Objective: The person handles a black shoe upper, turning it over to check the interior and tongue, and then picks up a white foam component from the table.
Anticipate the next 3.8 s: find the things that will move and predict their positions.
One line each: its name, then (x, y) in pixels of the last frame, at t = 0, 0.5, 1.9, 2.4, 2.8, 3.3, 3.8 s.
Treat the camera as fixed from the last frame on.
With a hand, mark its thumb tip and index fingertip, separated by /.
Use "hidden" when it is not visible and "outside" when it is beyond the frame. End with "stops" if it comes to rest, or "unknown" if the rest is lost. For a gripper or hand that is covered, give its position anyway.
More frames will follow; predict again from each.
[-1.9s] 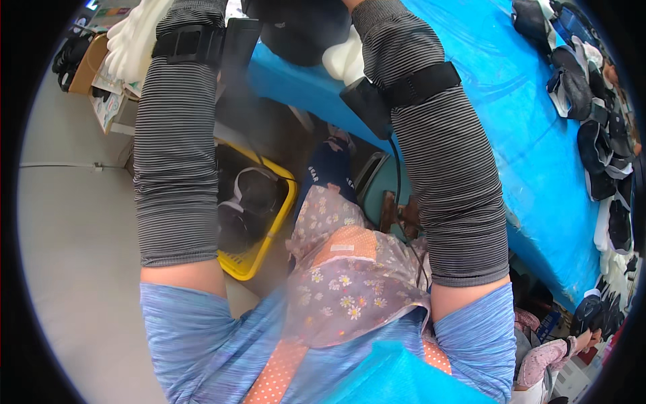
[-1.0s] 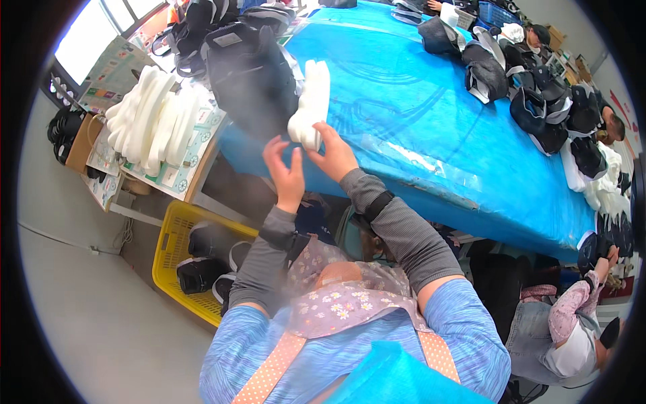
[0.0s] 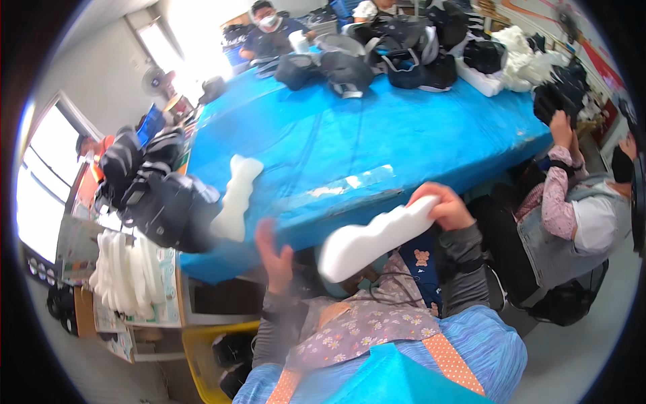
white wavy foam pad: (378, 237) (295, 189) stops
left hand: (295, 244)/(264, 219) (270, 180)/(273, 175) (274, 187)/(272, 185) (275, 186)/(273, 184) (275, 186)/(276, 184) (275, 188)/(273, 184) (278, 186)/(282, 187)
right hand: (433, 216)/(413, 199) (417, 244)/(396, 238) (293, 327)/(290, 332) (331, 339)/(328, 312) (451, 274)/(444, 276) (413, 165)/(415, 164) (420, 218)/(423, 216)

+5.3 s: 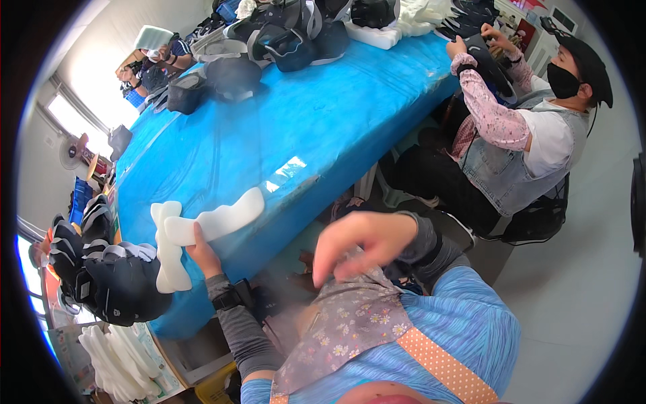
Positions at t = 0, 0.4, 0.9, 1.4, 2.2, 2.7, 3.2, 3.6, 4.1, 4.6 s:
right hand: (343, 282)/(322, 278) (375, 395)/(359, 388) (339, 353)/(330, 357) (316, 354)/(298, 343) (332, 348)/(308, 358) (319, 331)/(307, 331) (299, 292)/(312, 292) (408, 344)/(361, 347) (399, 374)/(391, 356) (345, 298)/(316, 293)

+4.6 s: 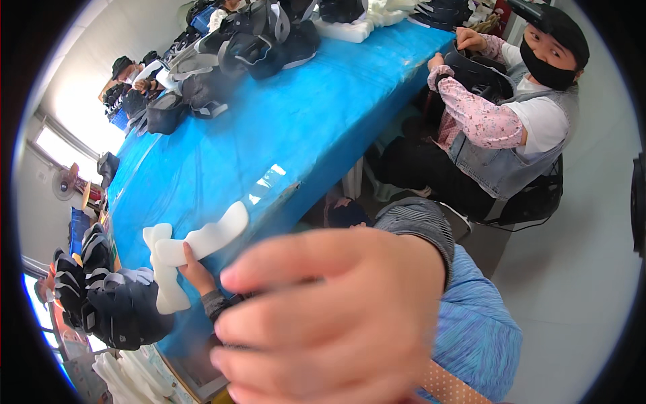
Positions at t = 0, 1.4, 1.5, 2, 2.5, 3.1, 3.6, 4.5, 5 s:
right hand: (278, 376)/(251, 377) (290, 334)/(284, 337) (303, 357)/(285, 352) (366, 334)/(356, 316) (581, 243)/(575, 325) (321, 302)/(300, 290) (364, 357)/(317, 347) outside outside

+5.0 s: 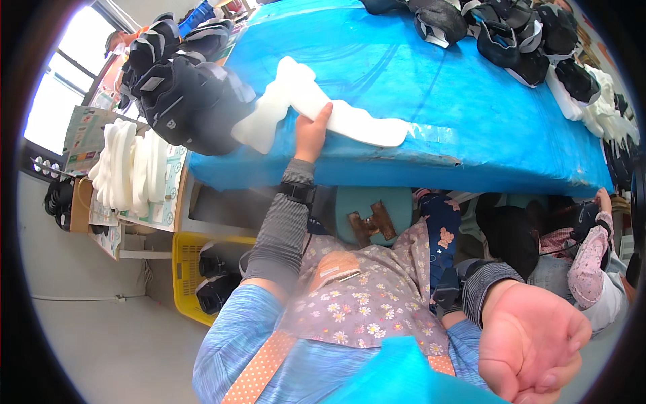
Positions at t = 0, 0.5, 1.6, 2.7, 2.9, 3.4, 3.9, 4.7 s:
white wavy foam pad: (343, 117) (339, 120) (343, 117) (342, 121) (338, 122) (345, 115) (358, 126) (346, 119)
black shoe upper: (439, 22) (439, 22) (439, 22) (439, 22) (439, 22) (439, 22) (431, 18) (400, 51)
left hand: (329, 106)/(328, 105) (320, 106)/(319, 104) (332, 106)/(333, 106) (321, 105)/(322, 105) (318, 106)/(319, 107) (324, 103)/(324, 105) (342, 115)/(335, 118) (329, 106)/(329, 110)
right hand: outside (483, 328)/(499, 316) outside outside outside (300, 132)/(301, 131) (428, 39)/(447, 12) (459, 56)/(444, 57)

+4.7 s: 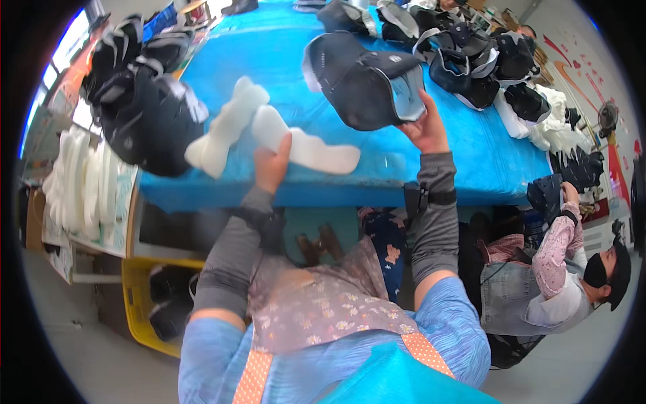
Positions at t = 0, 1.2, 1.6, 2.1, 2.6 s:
white wavy foam pad: (305, 148) (209, 199) (237, 209) (278, 222) (278, 229)
black shoe upper: (365, 83) (368, 124) (321, 148) stops
left hand: (290, 136)/(288, 138) (177, 214)/(178, 194) (187, 222)/(192, 193) (291, 259)/(259, 219) (292, 266)/(264, 218)
right hand: (424, 92)/(408, 90) (391, 157)/(390, 152) (324, 187)/(299, 176) (303, 242)/(309, 186) (300, 252)/(299, 200)

